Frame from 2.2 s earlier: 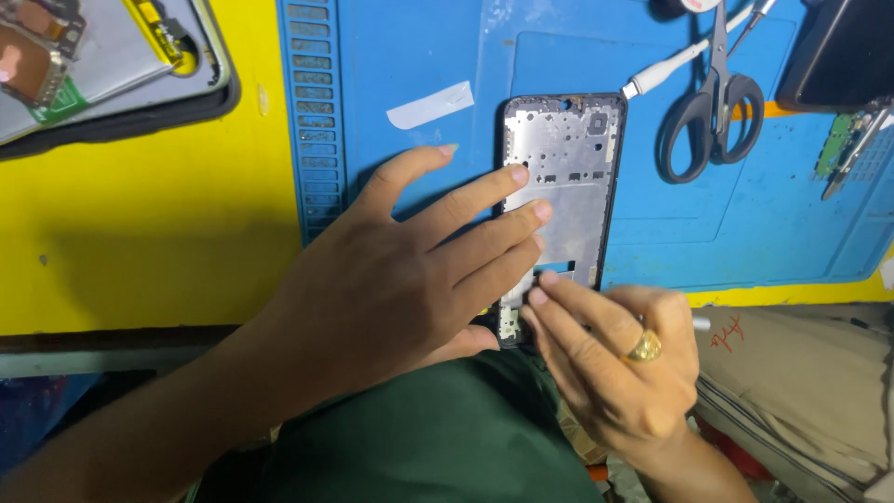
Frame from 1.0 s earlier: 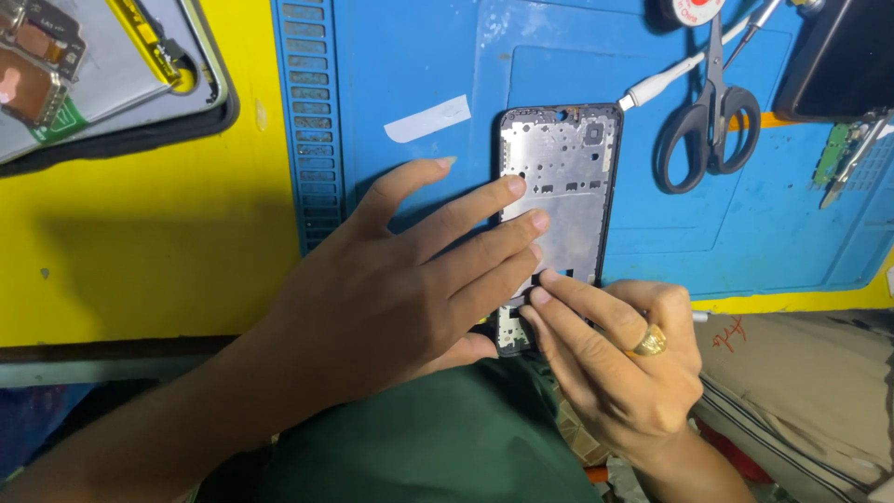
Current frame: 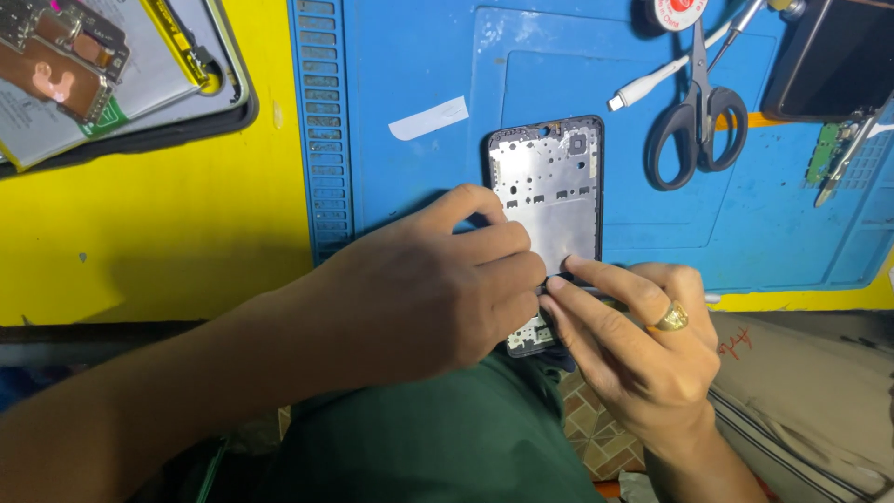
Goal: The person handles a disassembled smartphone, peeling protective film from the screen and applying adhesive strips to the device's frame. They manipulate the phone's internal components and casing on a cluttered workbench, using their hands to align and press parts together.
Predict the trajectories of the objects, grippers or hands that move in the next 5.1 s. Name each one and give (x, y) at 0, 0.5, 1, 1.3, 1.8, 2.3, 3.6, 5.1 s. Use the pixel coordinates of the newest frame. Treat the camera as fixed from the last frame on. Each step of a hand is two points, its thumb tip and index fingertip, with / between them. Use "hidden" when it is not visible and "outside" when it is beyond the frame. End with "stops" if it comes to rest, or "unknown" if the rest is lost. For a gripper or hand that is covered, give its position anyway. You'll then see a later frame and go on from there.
craft knife with silver handle: (542, 289) (524, 304) (525, 301) (522, 297) (520, 293) (517, 269) (517, 240) (515, 197)
left hand: (536, 279)/(486, 309) (473, 361)/(447, 329) (490, 320)/(526, 222) (489, 317)/(524, 223) (487, 319)/(523, 224) (486, 319)/(523, 221) (483, 277)/(506, 190) (488, 287)/(542, 123)
right hand: (548, 296)/(555, 282) (532, 314)/(541, 295) (533, 308)/(538, 290) (533, 303)/(537, 285) (532, 299)/(535, 281) (531, 281)/(536, 264) (527, 255)/(535, 235) (525, 212)/(530, 196)

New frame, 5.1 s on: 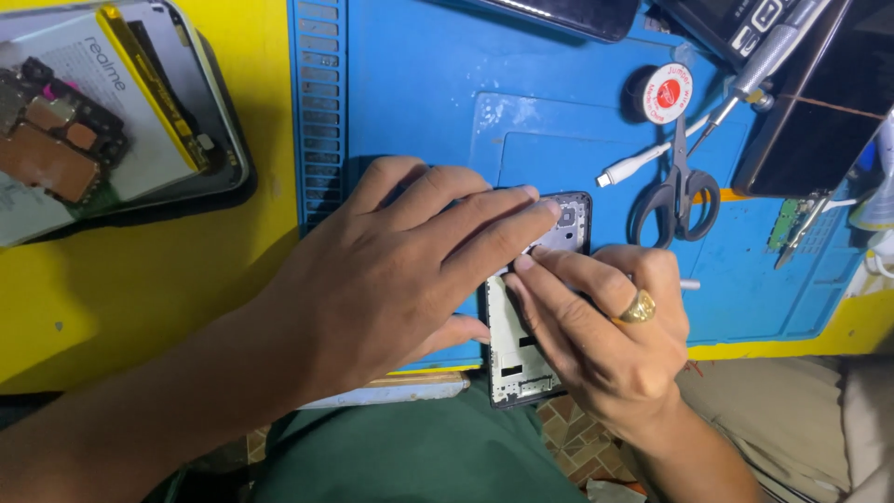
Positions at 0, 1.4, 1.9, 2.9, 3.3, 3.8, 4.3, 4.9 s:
craft knife with silver handle: (510, 268) hidden hidden hidden hidden (510, 294) (515, 338) (643, 293)
left hand: (478, 345)/(540, 206) (471, 309)/(564, 187) (473, 312)/(563, 182) (482, 336)/(568, 180) (482, 337)/(571, 176) (486, 339)/(570, 182) (480, 338)/(571, 190) (541, 342)/(585, 312)
right hand: (520, 283)/(524, 269) (525, 264)/(523, 242) (523, 247)/(528, 226) (523, 235)/(535, 223) (525, 230)/(538, 220) (510, 295)/(529, 282) (521, 344)/(540, 332) (663, 301)/(666, 285)

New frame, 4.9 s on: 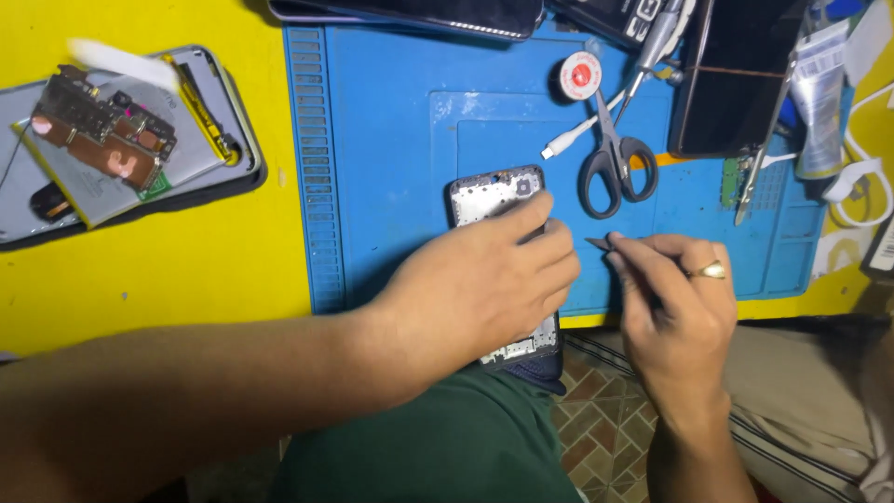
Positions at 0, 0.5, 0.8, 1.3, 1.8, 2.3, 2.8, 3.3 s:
smartphone frame with silver metal plate: (504, 267) (487, 252) (470, 241) (447, 244) (439, 244) (443, 242) (444, 245) (448, 247)
craft knife with silver handle: (602, 245) (598, 258) (479, 276) (412, 287) (409, 289) (408, 289) stops
left hand: (515, 295)/(553, 268) (473, 301)/(482, 202) (460, 270)/(417, 270) (377, 252)/(392, 257) stops
right hand: (621, 251)/(619, 233) (612, 261)/(623, 253) (500, 277)/(488, 265) (426, 292)/(424, 279) (422, 291)/(419, 278) (425, 299)/(419, 284) stops

